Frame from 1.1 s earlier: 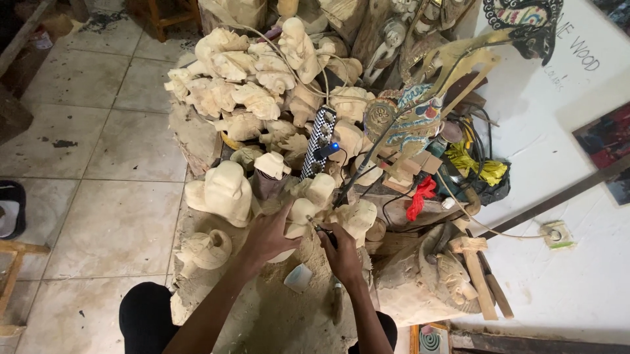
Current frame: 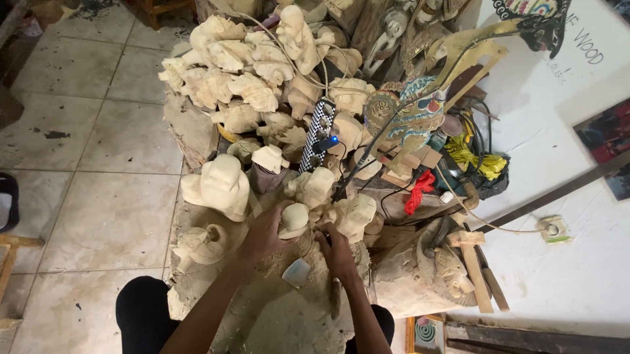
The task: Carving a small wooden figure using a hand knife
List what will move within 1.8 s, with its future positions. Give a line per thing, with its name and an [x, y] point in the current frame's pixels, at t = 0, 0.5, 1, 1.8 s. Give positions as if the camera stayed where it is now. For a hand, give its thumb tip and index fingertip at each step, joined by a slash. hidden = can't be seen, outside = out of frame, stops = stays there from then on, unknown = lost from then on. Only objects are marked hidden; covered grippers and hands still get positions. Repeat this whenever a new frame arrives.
dark-handled carving knife: [324, 234] [317, 225] [314, 219] [311, 221]
right hand: [316, 234]/[315, 230] [315, 222]/[312, 216] [312, 218]/[307, 217] [311, 222]/[305, 221]

